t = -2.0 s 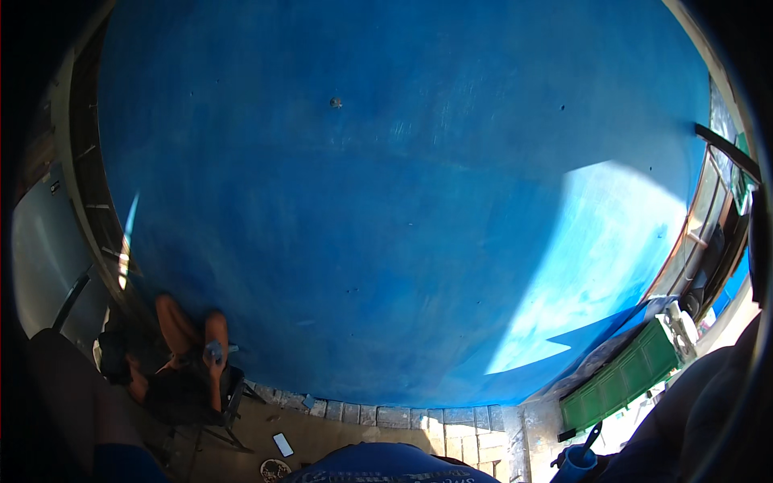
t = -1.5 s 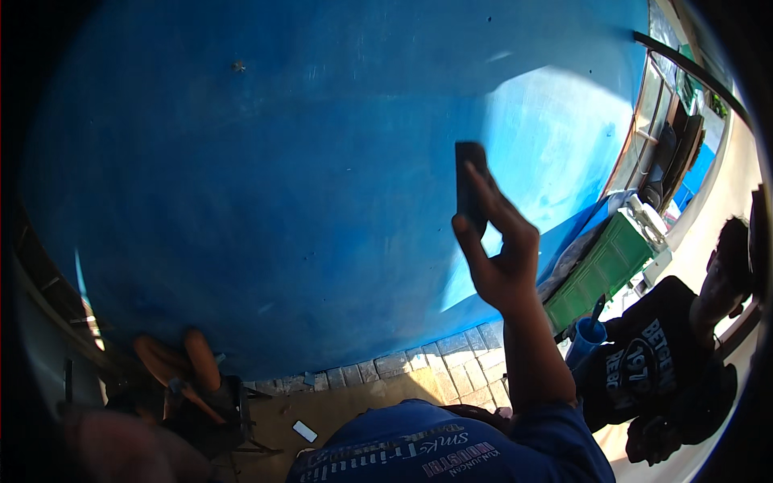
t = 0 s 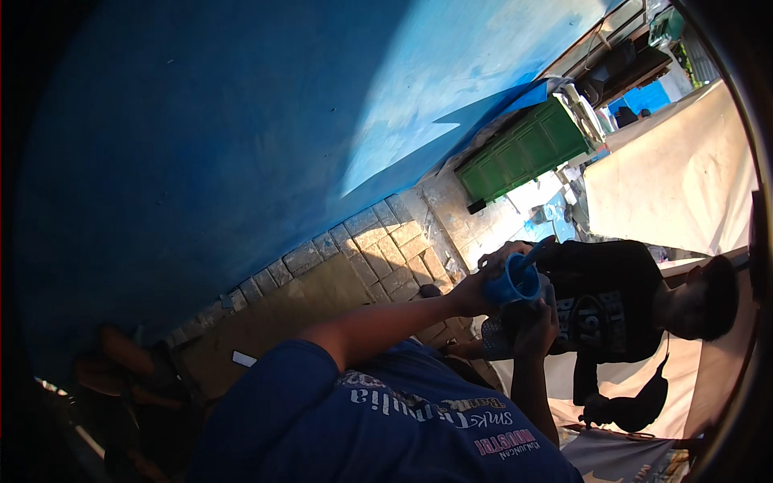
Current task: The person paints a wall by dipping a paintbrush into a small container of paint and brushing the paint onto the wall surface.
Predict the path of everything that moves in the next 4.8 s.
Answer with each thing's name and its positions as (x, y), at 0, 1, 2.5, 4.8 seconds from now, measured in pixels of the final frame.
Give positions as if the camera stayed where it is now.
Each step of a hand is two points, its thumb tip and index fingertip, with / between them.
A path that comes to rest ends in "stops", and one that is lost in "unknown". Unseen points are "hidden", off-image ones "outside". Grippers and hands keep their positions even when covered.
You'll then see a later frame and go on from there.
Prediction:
small blue paint cup: (513, 279) (452, 275) (391, 150) (506, 236)
paintbrush with red-tipped handle: (533, 256) (448, 255) (561, 39) (636, 210)
flat dark sanding pad: (545, 293) (520, 303) hidden hidden
left hand: (501, 313)/(504, 280) (438, 310)/(447, 269) (399, 178)/(387, 158) (492, 245)/(482, 222)
right hand: (542, 301)/(544, 284) (523, 310)/(524, 300) (415, 138)/(410, 134) unknown

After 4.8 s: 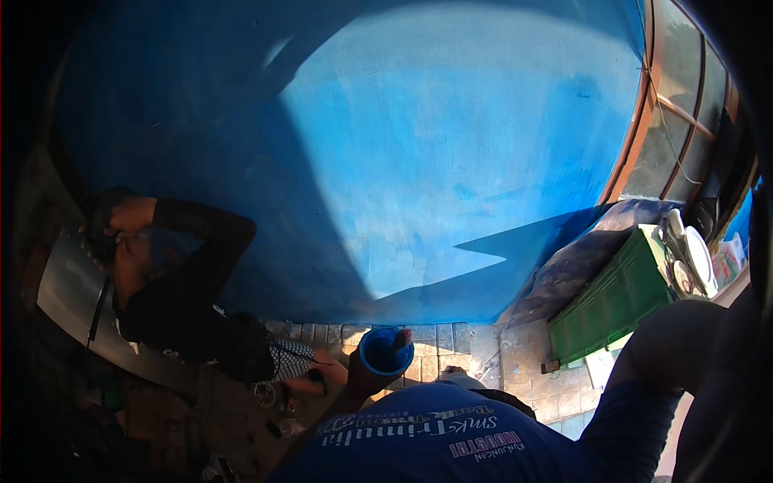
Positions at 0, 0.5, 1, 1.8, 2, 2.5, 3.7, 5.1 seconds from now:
small blue paint cup: (385, 351) (365, 367) (378, 346) (432, 283) (432, 278) (430, 296) (406, 296) (426, 331)
paintbrush with red-tipped handle: (400, 342) (375, 354) (383, 330) (441, 257) (447, 253) (454, 275) (424, 254) (445, 294)
left hand: (405, 369)/(395, 337) (388, 381)/(369, 346) (393, 351)/(379, 324) (454, 292)/(422, 270) (456, 289)/(424, 267) (455, 306)/(430, 287) (427, 305)/(402, 284) (452, 345)/(427, 315)

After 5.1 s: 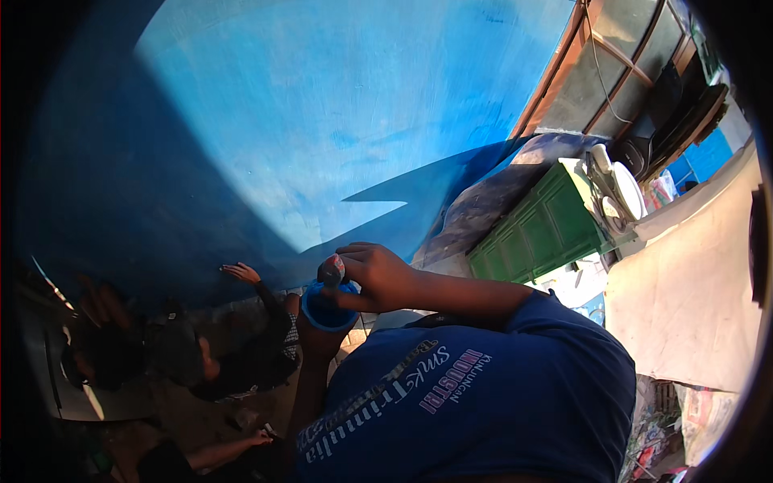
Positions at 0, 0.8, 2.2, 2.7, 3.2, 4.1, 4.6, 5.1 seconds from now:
small blue paint cup: (327, 307) (329, 303) (329, 271) (336, 202) (347, 188) (369, 177) (366, 164) (362, 167)
paintbrush with red-tipped handle: (330, 275) (337, 266) (340, 233) (357, 155) (374, 145) (406, 140) (410, 126) (411, 126)
left hand: (359, 316)/(324, 288) (358, 314)/(326, 286) (363, 283)/(329, 249) (367, 213)/(336, 185) (374, 200)/(351, 173) (390, 190)/(367, 163) (386, 179)/(362, 150) (383, 180)/(358, 151)
right hand: (332, 295)/(329, 277) (334, 292)/(335, 261) (340, 249)/(341, 226) (361, 168)/(358, 154) (375, 153)/(371, 140) (405, 152)/(399, 144) (409, 137)/(406, 129) (407, 137)/(403, 126)

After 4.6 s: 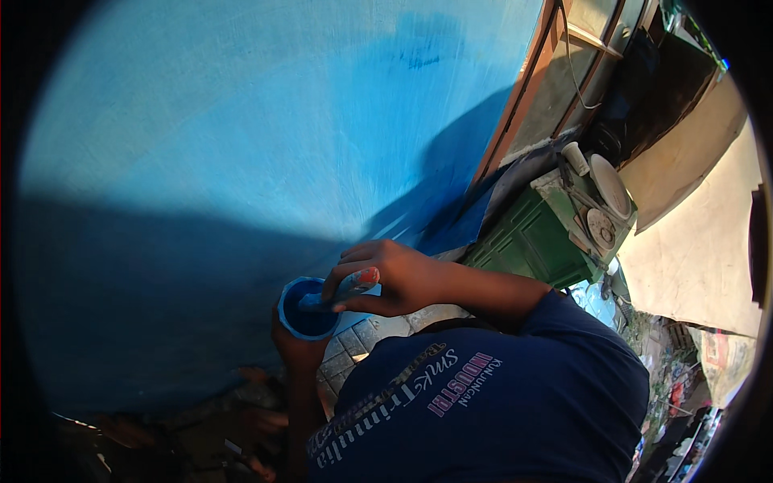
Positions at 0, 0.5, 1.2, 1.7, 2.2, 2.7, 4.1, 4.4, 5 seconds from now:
small blue paint cup: (308, 308) (305, 311) (318, 316) (320, 340) (316, 380) (314, 373) (406, 299) (409, 294) (399, 291)
paintbrush with red-tipped handle: (338, 291) (339, 292) (354, 308) (351, 336) (341, 380) (342, 377) (435, 257) (452, 248) (435, 256)
left hand: (336, 316)/(297, 291) (333, 317)/(294, 293) (344, 323)/(303, 297) (349, 346)/(311, 320) (342, 385)/(305, 366) (340, 379)/(300, 359) (430, 299)/(392, 294) (429, 292)/(393, 289) (420, 289)/(386, 288)
right hand: (342, 312)/(335, 298) (340, 311)/(330, 298) (352, 328)/(345, 315) (348, 353)/(343, 343) (337, 400)/(331, 391) (340, 393)/(332, 383) (434, 256)/(425, 256) (449, 256)/(443, 255) (436, 270)/(428, 264)

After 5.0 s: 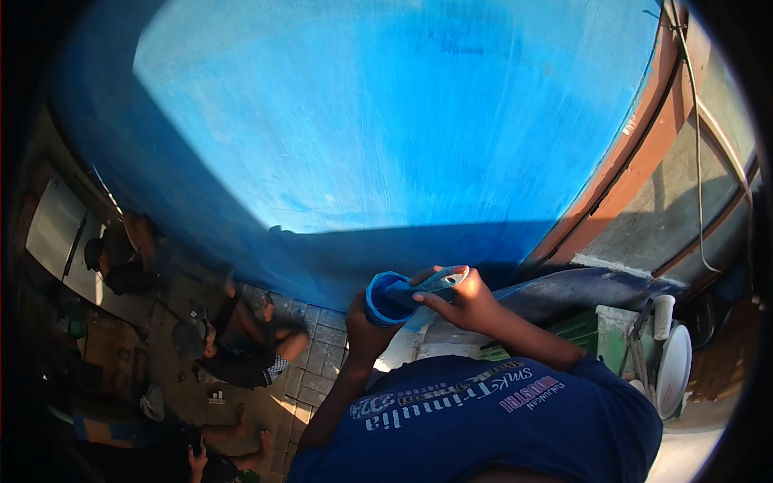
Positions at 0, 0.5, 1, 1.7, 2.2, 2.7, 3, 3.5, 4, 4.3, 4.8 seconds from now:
small blue paint cup: (389, 298) (327, 288) (280, 300) (275, 306) (291, 312) (294, 306) (290, 302) (292, 302) (294, 304) (291, 305) (297, 308)
paintbrush with red-tipped handle: (429, 285) (348, 289) (292, 297) (288, 291) (319, 291) (330, 270) (363, 72) (370, 246) (342, 21) (383, 261) (366, 11)
left hand: (409, 313)/(382, 286) (350, 307)/(324, 275) (297, 323)/(278, 286) (293, 322)/(271, 287) (313, 330)/(283, 296) (314, 324)/(285, 289) (310, 322)/(285, 289) (310, 323)/(288, 290) (313, 322)/(289, 290) (310, 325)/(287, 295) (317, 329)/(292, 297)
right hand: (418, 297)/(417, 286) (340, 306)/(340, 288) (277, 308)/(281, 294) (278, 301)/(281, 290) (299, 308)/(303, 293) (322, 274)/(325, 264) (345, 92)/(343, 64) (375, 262)/(359, 249) (349, 36)/(316, 18) (388, 271)/(372, 262) (376, 19)/(336, 10)

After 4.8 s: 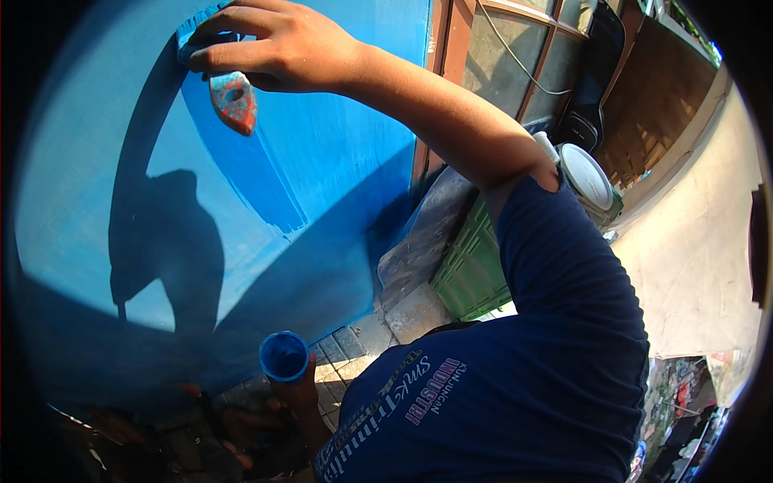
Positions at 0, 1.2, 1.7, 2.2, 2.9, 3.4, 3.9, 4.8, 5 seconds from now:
small blue paint cup: (284, 356) (309, 349) (319, 350) (329, 341) (322, 344) (324, 341) stops
paintbrush with red-tipped handle: (217, 66) (293, 252) (271, 51) (345, 256) (320, 215) (333, 27) (349, 240) (286, 150) outside
left hand: (312, 357)/(272, 352) (334, 349)/(298, 344) (344, 349)/(308, 344) (351, 339)/(317, 336) (347, 341)/(313, 339) (348, 340)/(314, 338) (346, 338)/(311, 337) (352, 340)/(319, 337) (354, 337)/(319, 333)
right hand: (224, 70)/(197, 76) (306, 260)/(292, 266) (266, 64)/(259, 50) (353, 255)/(337, 259) (335, 218)/(318, 225) (319, 47)/(311, 33) (360, 243)/(344, 244) (297, 160)/(286, 152) outside

